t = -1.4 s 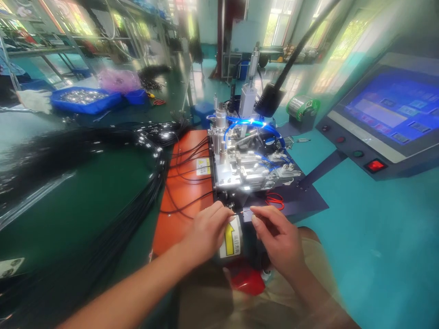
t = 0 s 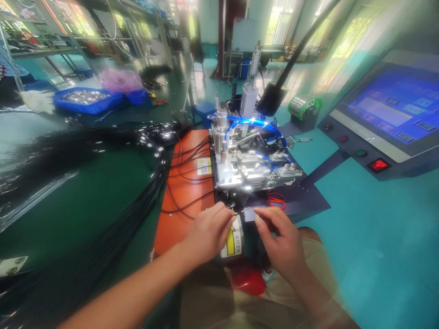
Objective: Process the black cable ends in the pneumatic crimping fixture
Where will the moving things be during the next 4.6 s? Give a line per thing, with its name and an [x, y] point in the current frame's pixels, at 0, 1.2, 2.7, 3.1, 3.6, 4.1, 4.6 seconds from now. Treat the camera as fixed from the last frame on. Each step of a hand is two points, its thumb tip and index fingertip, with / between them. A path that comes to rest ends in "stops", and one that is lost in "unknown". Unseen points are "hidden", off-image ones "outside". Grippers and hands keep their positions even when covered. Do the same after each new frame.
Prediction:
right hand: [259, 219]/[252, 213] [246, 213]/[243, 215] [246, 214]/[242, 216] [246, 213]/[242, 216] [245, 215]/[243, 220] [251, 211]/[248, 213] [250, 216]/[247, 218]

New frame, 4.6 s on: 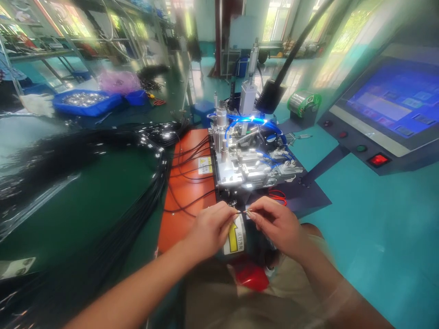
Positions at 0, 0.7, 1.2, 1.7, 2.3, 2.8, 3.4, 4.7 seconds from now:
left hand: [234, 219]/[238, 220] [235, 220]/[238, 220] [234, 219]/[237, 219] [233, 220]/[238, 222] [234, 221]/[237, 224] [230, 214]/[234, 211] [229, 212]/[232, 211] [218, 207]/[229, 203]
right hand: [252, 213]/[249, 216] [249, 213]/[248, 217] [244, 208]/[246, 214] [244, 210]/[246, 215] [242, 207]/[248, 216] [242, 207]/[243, 211] [245, 201]/[244, 208] [241, 197]/[240, 206]

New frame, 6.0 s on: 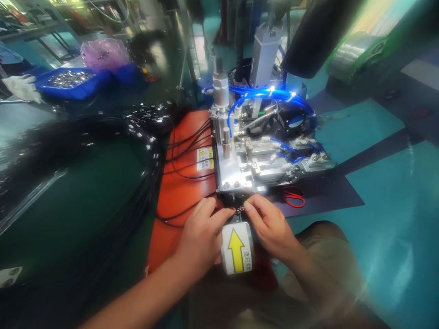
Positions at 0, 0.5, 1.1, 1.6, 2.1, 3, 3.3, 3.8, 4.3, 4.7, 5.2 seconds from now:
left hand: [218, 219]/[233, 214] [218, 219]/[233, 214] [223, 218]/[238, 209] [222, 220]/[238, 210] [221, 220]/[238, 209] [224, 227]/[239, 210] [227, 228]/[240, 210] [225, 229]/[240, 210] [221, 215]/[229, 214] stops
right hand: [248, 204]/[249, 216] [248, 204]/[248, 215] [248, 204]/[248, 215] [248, 205]/[247, 215] [248, 205]/[248, 215] [248, 205]/[248, 214] [248, 206]/[247, 214] [248, 206]/[248, 215] [260, 208]/[256, 210] [241, 214]/[236, 214] [246, 208]/[241, 211]

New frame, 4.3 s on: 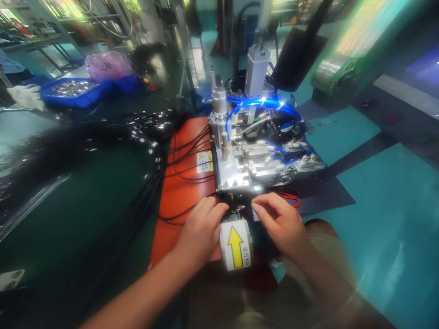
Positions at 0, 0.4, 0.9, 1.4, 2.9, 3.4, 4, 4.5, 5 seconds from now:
left hand: [221, 213]/[228, 213] [221, 214]/[227, 214] [220, 215]/[227, 215] [219, 217]/[227, 216] [220, 214]/[226, 215] [219, 214]/[227, 215] [215, 214]/[227, 212] [214, 216]/[222, 216] [211, 223]/[221, 215]
right hand: [257, 206]/[253, 208] [239, 212]/[234, 212] [244, 206]/[240, 209] [245, 205]/[241, 208] [248, 202]/[247, 214] [246, 202]/[246, 212] [246, 203]/[246, 212] [246, 202]/[246, 211] [268, 251]/[266, 262]

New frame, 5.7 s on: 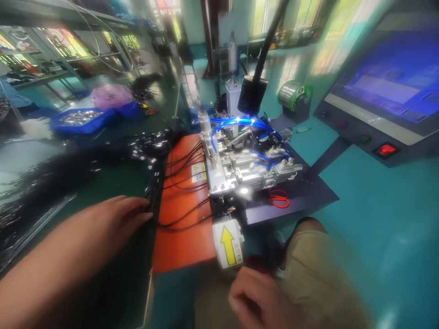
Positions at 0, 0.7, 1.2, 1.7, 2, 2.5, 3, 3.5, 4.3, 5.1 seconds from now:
black cable with stripped end: hidden hidden hidden hidden hidden [131, 223] [174, 223] [179, 206] [172, 221] [171, 223]
left hand: [151, 216]/[147, 210] [118, 235]/[113, 237] [135, 244]/[137, 243] [153, 241]/[159, 236] [176, 272]/[176, 269] [130, 221]/[125, 226] [193, 240]/[190, 239] [230, 245]/[238, 235] [226, 230]/[231, 227] [227, 230]/[231, 229]
right hand: [240, 305]/[240, 311] outside unknown

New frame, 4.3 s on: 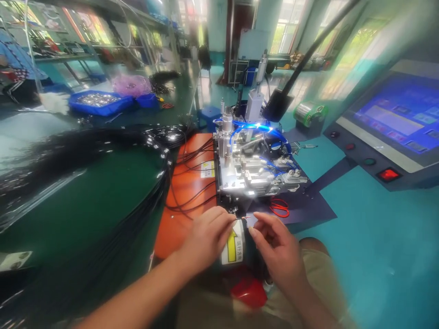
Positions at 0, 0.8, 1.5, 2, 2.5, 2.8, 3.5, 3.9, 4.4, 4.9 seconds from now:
right hand: [254, 232]/[254, 218] [253, 237]/[248, 217] [254, 236]/[251, 215] [252, 240]/[248, 218] [247, 238]/[241, 218] [258, 222]/[253, 214] [257, 222]/[251, 216] [253, 229]/[246, 214] [247, 221]/[244, 222] [243, 220]/[239, 223]

